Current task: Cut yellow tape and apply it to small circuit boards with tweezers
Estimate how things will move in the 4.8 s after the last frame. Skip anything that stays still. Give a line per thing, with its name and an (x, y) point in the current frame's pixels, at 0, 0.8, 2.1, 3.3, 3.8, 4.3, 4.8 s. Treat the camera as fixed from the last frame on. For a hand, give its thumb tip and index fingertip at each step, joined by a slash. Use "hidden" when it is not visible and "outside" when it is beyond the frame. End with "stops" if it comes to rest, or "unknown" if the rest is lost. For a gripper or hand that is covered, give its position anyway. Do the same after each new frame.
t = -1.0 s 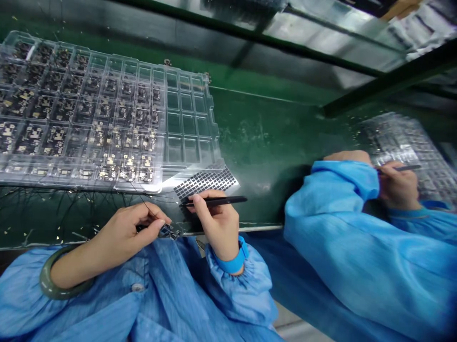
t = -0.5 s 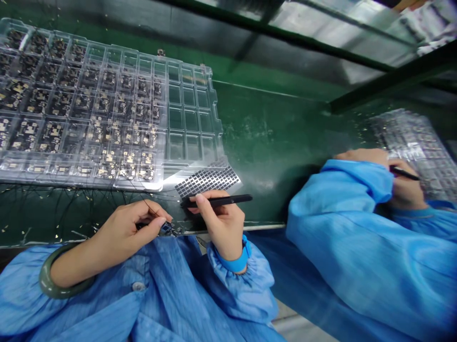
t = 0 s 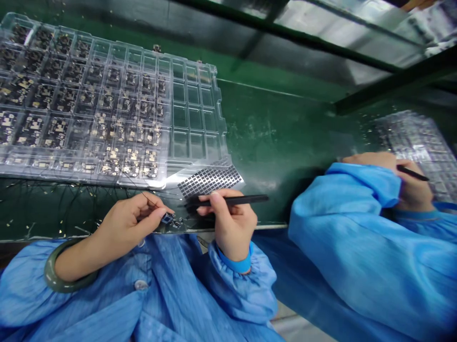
black tweezers: (230, 200) (213, 204) (212, 211) (180, 272) (164, 313) (160, 309) (155, 313)
small circuit board with black wire: (167, 219) (163, 210) (163, 210) (156, 232) (147, 242) (144, 241) (140, 243)
left hand: (164, 210)/(166, 213) (160, 201)/(161, 206) (161, 202)/(159, 206) (141, 231)/(151, 231) (139, 248)/(150, 248) (122, 255)/(137, 256) (129, 249)/(125, 250)
right hand: (211, 192)/(211, 194) (190, 192)/(188, 193) (181, 201)/(181, 199) (162, 239)/(155, 236) (161, 261)/(154, 254) (156, 255)/(149, 249) (152, 257)/(145, 257)

